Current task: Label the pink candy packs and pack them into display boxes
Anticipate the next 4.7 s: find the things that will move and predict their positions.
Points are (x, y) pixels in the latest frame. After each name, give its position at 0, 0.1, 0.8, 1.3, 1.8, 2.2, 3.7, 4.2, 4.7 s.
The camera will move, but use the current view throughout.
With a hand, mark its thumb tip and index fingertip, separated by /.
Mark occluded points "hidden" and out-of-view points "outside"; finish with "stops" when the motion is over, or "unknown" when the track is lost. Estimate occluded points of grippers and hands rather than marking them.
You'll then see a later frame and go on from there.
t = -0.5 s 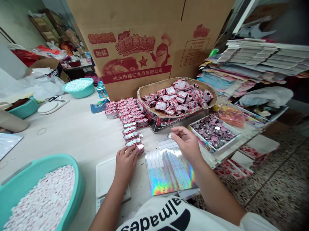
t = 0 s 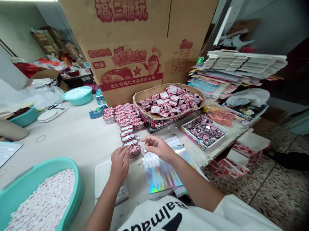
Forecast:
pink candy pack: hidden hidden hidden hidden hidden hidden (110, 119) (111, 123) (115, 130)
silver label strip: (138, 143) (136, 146) (133, 150) stops
left hand: (129, 151)/(132, 146) (127, 150)/(133, 145) (128, 150)/(127, 154) (129, 150)/(128, 155) (130, 150)/(126, 151) (128, 148)/(126, 150) (112, 126)/(109, 115) (112, 114)/(110, 112) (113, 125)/(111, 123)
right hand: (144, 148)/(142, 142) (140, 149)/(138, 144) (138, 146)/(135, 145) (140, 147)/(136, 145) (141, 146)/(136, 144) (137, 147)/(136, 143) unknown

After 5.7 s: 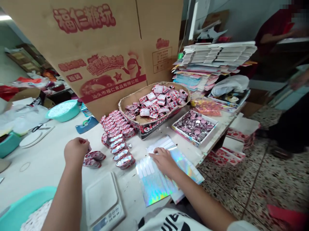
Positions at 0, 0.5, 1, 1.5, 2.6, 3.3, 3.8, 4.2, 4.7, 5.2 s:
pink candy pack: (86, 148) (108, 171) (126, 185) (121, 179) (124, 175) (124, 172) (128, 168) stops
left hand: (89, 141)/(86, 143) (97, 168)/(96, 169) (112, 166)/(112, 168) (117, 166)/(118, 165) (123, 168)/(128, 164) (120, 179)/(123, 171) (124, 172)/(125, 163) (154, 185)/(155, 172) (158, 187)/(158, 172) (159, 189)/(158, 173)
right hand: (154, 158)/(149, 155) (150, 164)/(145, 155) (133, 185)/(120, 182) (126, 183)/(119, 180) (125, 180)/(120, 180) (128, 173)/(122, 167) (144, 164)/(143, 156) (155, 160)/(153, 154) (154, 159)/(154, 156) (158, 169)/(161, 169)

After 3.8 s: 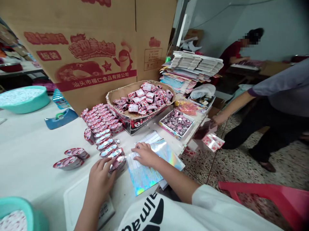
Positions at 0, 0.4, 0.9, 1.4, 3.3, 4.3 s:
silver label strip: hidden hidden hidden (148, 161) (119, 164) (116, 161)
left hand: (114, 168)/(115, 159) (144, 177)/(145, 165) (148, 179)/(147, 165) (148, 180)/(147, 166) (116, 163)/(111, 165) (84, 162)/(76, 145)
right hand: (134, 159)/(132, 151) (144, 154)/(142, 149) (143, 153)/(143, 150) (149, 161)/(152, 162) (120, 163)/(121, 157) (143, 148)/(139, 145)

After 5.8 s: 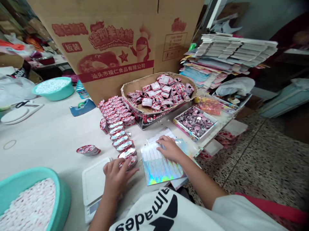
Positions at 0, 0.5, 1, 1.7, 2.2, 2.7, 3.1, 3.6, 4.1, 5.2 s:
silver label strip: hidden hidden (169, 161) (129, 171) (132, 148) (149, 141) (128, 164) (146, 144) (151, 145) (128, 164)
left hand: (134, 166)/(131, 159) (154, 183)/(156, 166) (155, 183)/(156, 167) (124, 176)/(126, 176) (124, 163)/(122, 154) (128, 168)/(130, 163) (119, 169)/(117, 156) (128, 161)/(124, 163) (129, 165)/(124, 163) (121, 169)/(121, 169)
right hand: (158, 147)/(155, 143) (162, 144)/(160, 145) (173, 165)/(173, 165) (129, 169)/(133, 166) (139, 147)/(141, 149) (153, 145)/(155, 147) (129, 171)/(134, 169) (148, 145)/(150, 146) (155, 149)/(157, 149) (131, 160)/(134, 163)

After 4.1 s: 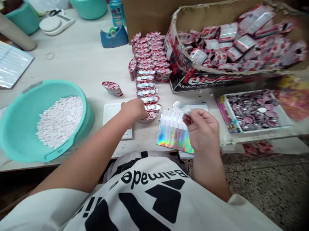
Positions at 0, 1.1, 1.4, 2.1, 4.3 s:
pink candy pack: (113, 89) (113, 89) (113, 89) (113, 89) (140, 129)
silver label strip: (182, 108) (144, 116) (145, 115) (146, 114) (154, 114)
left hand: (145, 117)/(141, 114) (138, 117)/(136, 118) (138, 115)/(137, 117) (139, 115)/(136, 117) (137, 130)/(140, 124)
right hand: (188, 113)/(189, 115) (150, 114)/(152, 118) (152, 112)/(153, 116) (152, 114)/(153, 117) (188, 114)/(182, 107)

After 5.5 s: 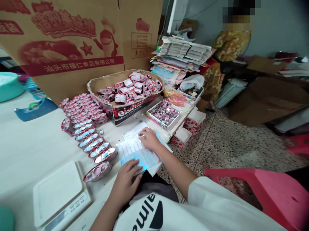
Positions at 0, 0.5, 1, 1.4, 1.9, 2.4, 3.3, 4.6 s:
holographic label sheet: (138, 154) (140, 155) (139, 156) (139, 155) (139, 155) (139, 155) (141, 154) (146, 152)
left hand: (139, 175)/(143, 169) (139, 140)/(139, 133) (141, 140)/(141, 136) (139, 139)/(139, 136) (140, 140)/(141, 138) (140, 140)/(141, 135) (144, 154)/(147, 156) (89, 175)/(87, 181)
right hand: (140, 138)/(138, 136) (140, 138)/(138, 136) (144, 137)/(139, 136) (147, 135)/(142, 134) (144, 136)/(141, 135) (144, 135)/(141, 136) (144, 132)/(141, 133) (107, 162)/(103, 165)

